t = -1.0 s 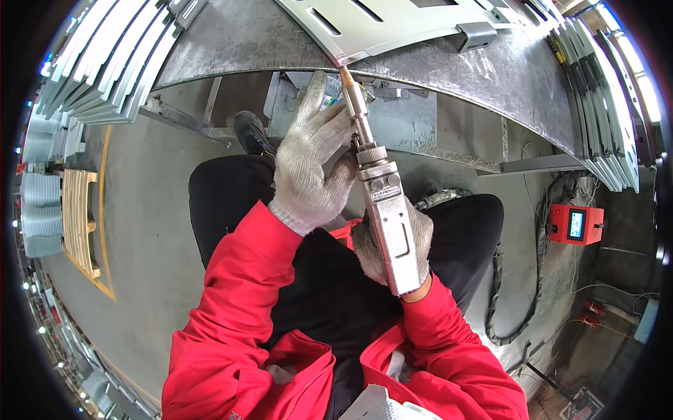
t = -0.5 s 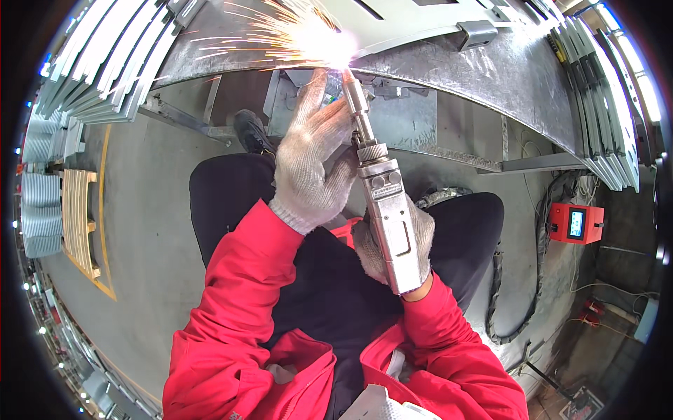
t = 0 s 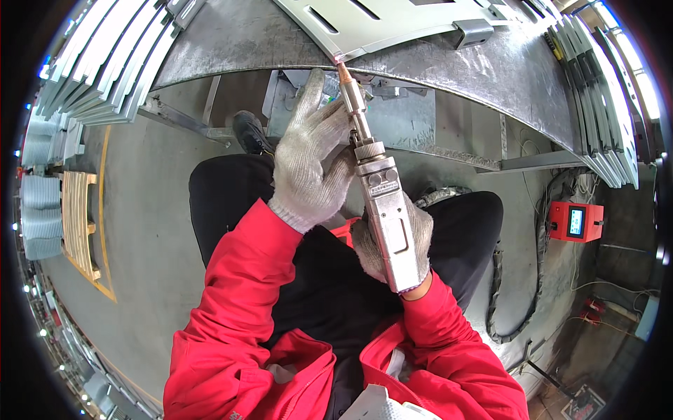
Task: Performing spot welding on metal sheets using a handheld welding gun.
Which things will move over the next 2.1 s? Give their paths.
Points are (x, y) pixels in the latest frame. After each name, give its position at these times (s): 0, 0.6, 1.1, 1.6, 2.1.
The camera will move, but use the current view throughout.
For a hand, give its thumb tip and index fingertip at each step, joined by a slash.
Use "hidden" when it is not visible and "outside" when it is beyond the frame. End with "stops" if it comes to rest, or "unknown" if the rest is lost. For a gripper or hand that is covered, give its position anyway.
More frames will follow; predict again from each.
left hand: (347, 154)/(373, 109) (361, 157)/(368, 107) (361, 154)/(370, 105) (358, 155)/(367, 104) (351, 155)/(368, 107)

